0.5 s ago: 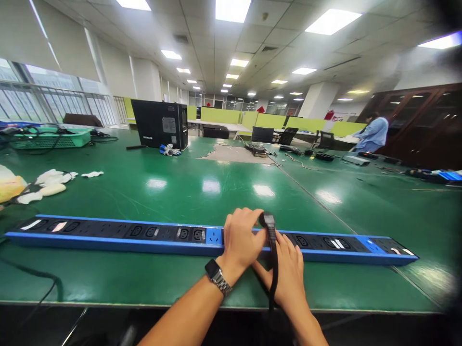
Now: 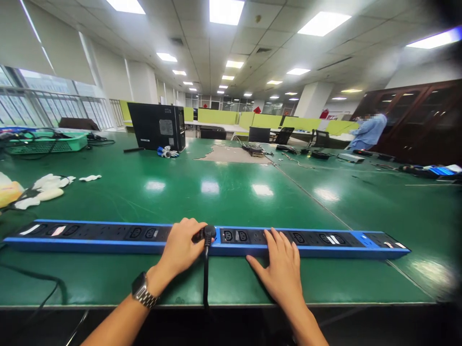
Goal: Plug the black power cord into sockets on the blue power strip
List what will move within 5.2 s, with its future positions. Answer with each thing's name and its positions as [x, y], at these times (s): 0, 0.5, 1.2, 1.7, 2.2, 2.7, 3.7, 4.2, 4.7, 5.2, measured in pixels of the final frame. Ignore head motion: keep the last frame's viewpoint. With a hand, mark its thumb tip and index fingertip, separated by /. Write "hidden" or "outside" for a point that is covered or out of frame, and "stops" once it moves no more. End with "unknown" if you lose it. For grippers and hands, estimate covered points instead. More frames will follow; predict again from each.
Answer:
black power cord with plug: [208, 240] [214, 242] [183, 216] [157, 241] [163, 242] [163, 242] [222, 241] [220, 238] [234, 234] [217, 243]
left hand: [209, 234]/[209, 232] [206, 240]/[212, 233] [191, 212]/[186, 204] [171, 238]/[168, 229] [165, 249]/[165, 224] [151, 243]/[164, 226] [165, 249]/[163, 224] [164, 250]/[163, 224] [166, 248]/[164, 224] [167, 248]/[165, 224]
right hand: [251, 252]/[265, 232] [251, 253]/[265, 232] [253, 254]/[265, 233] [253, 254]/[265, 233] [243, 255]/[254, 236] [158, 238]/[168, 228] [211, 229]/[219, 227] [212, 228]/[221, 229] [216, 223]/[224, 233] [207, 234]/[217, 234]

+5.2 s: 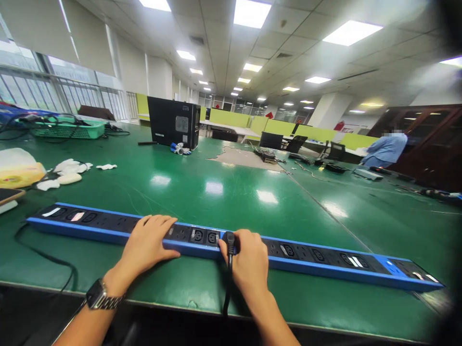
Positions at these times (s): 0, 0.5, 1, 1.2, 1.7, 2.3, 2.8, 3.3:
black power cord with plug: [230, 248] [231, 247] [290, 235] [318, 251] [287, 255] [282, 255] [282, 238] [223, 240]
left hand: [180, 246]/[179, 222] [208, 258]/[211, 227] [220, 255]/[223, 231] [221, 256]/[223, 231] [222, 255]/[223, 230] [276, 262]/[275, 242] [278, 236]/[283, 225] [227, 240]/[228, 231]
right hand: [223, 238]/[232, 239] [230, 254]/[234, 231] [288, 236]/[274, 226] [310, 241]/[300, 237] [272, 242]/[272, 239] [275, 278]/[299, 253] [276, 274]/[296, 252] [275, 271]/[296, 251]

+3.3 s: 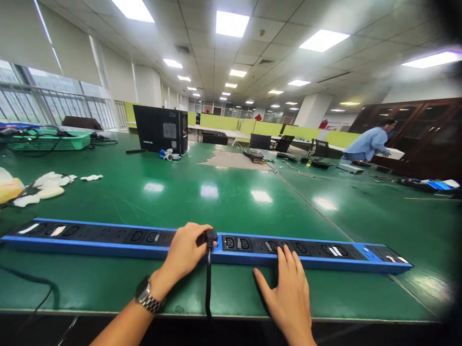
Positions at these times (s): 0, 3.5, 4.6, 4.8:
black power cord with plug: [210, 243] [172, 236] [217, 251] [252, 242]
left hand: [213, 242]/[214, 233] [181, 236]/[181, 222] [205, 253]/[214, 221] [214, 258]/[214, 220]
right hand: [260, 268]/[279, 247] [265, 289]/[266, 329] [208, 243]/[209, 231] [240, 234]/[245, 223]

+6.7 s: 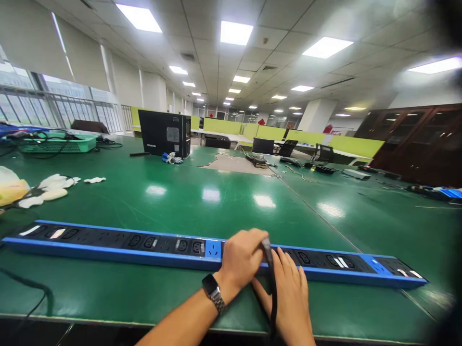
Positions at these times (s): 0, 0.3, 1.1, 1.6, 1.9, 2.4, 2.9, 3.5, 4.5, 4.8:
black power cord with plug: [267, 249] [217, 237] [215, 255] [157, 236] [159, 247] [160, 250] [164, 247] [225, 248] [216, 256] [260, 259]
left hand: [260, 245]/[269, 235] [222, 235]/[225, 223] [218, 266]/[221, 232] [174, 231]/[173, 222] [171, 244]/[171, 232] [168, 258]/[164, 219] [157, 255]/[163, 221] [168, 257]/[165, 222] [218, 252]/[226, 240] [256, 255]/[264, 243]
right hand: [257, 274]/[272, 251] [255, 274]/[272, 250] [255, 274]/[271, 250] [256, 273]/[271, 251] [256, 274]/[270, 251] [217, 274]/[234, 245] [160, 240]/[162, 228] [212, 244]/[216, 236] [271, 270]/[279, 253] [270, 270]/[278, 253]

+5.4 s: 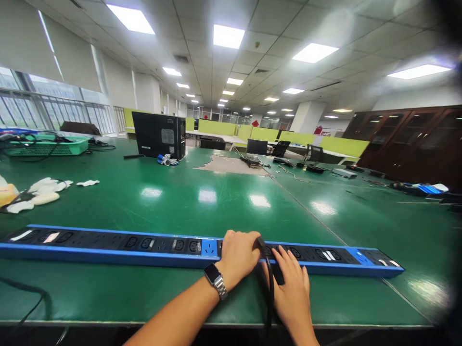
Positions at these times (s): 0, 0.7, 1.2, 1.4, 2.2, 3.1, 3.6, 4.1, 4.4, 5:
black power cord with plug: [263, 249] [257, 253] [258, 253] [256, 254] [261, 256] [238, 248] [212, 253] [210, 253] [145, 233] [148, 250]
left hand: [258, 250]/[262, 246] [255, 252]/[261, 242] [256, 252]/[261, 241] [253, 250]/[256, 237] [257, 254]/[260, 246] [148, 231]/[150, 231] [161, 235]/[163, 228] [215, 250]/[220, 242] [164, 228]/[160, 218] [161, 247]/[163, 234]
right hand: [266, 267]/[271, 251] [264, 267]/[271, 251] [265, 267]/[271, 251] [262, 268]/[271, 251] [265, 268]/[270, 251] [228, 242]/[231, 233] [207, 251]/[209, 238] [282, 257]/[288, 284] [253, 256]/[255, 255] [239, 261]/[247, 243]

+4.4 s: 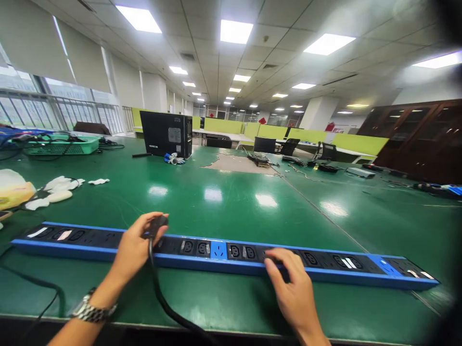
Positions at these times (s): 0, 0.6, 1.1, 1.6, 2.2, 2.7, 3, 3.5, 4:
black power cord with plug: [153, 233] [157, 250] [165, 252] [219, 251] [220, 254] [280, 258] [275, 261] [273, 259] [274, 254]
left hand: [172, 228]/[168, 217] [170, 247]/[171, 234] [173, 249]/[175, 235] [219, 252]/[225, 240] [205, 267]/[207, 230] [207, 265]/[208, 233] [207, 266]/[208, 235] [237, 273]/[237, 244] [270, 253]/[277, 242]
right hand: [266, 260]/[267, 258] [250, 263]/[257, 245] [249, 264]/[257, 245] [249, 264]/[257, 245] [212, 251]/[217, 239] [268, 250]/[269, 243] [262, 253]/[266, 242] [270, 281]/[289, 255] [274, 281]/[285, 256]

